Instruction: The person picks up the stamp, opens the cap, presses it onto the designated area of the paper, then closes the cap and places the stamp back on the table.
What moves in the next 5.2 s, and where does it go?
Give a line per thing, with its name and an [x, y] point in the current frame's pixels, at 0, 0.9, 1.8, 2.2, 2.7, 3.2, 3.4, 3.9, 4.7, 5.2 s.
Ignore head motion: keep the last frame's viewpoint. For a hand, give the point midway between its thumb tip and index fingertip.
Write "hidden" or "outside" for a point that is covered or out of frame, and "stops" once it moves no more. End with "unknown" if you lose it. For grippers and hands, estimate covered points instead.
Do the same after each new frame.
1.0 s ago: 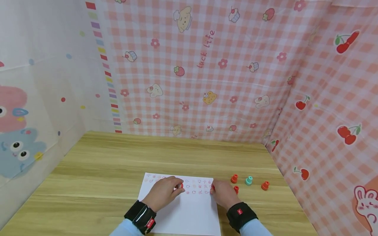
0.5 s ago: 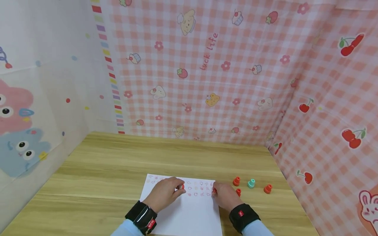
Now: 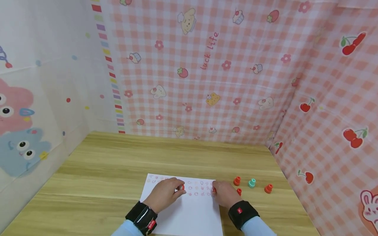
small red stamp: [214, 191] [214, 190] [217, 184] [219, 181] [212, 182] [199, 183] [195, 184] [192, 185] [192, 184] [202, 177]
small red stamp cap: [182, 187] [182, 188] [182, 188] [183, 187] [182, 186] [183, 186] [184, 185] [187, 185] [189, 185] [199, 179]
right hand: [210, 188] [209, 189] [212, 184] [213, 179] [207, 179] [195, 180] [193, 181] [190, 182] [190, 181] [200, 173]

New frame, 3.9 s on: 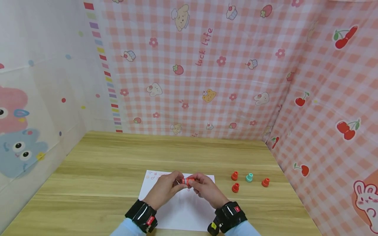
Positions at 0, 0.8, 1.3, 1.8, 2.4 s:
small red stamp: [190, 181] [189, 180] [199, 173] [216, 166] [250, 175]
small red stamp cap: [184, 181] [186, 181] [196, 175] [212, 168] hidden
left hand: [185, 181] [187, 181] [183, 178] [173, 182] [168, 188]
right hand: [187, 178] [187, 177] [197, 169] [212, 164] [245, 175]

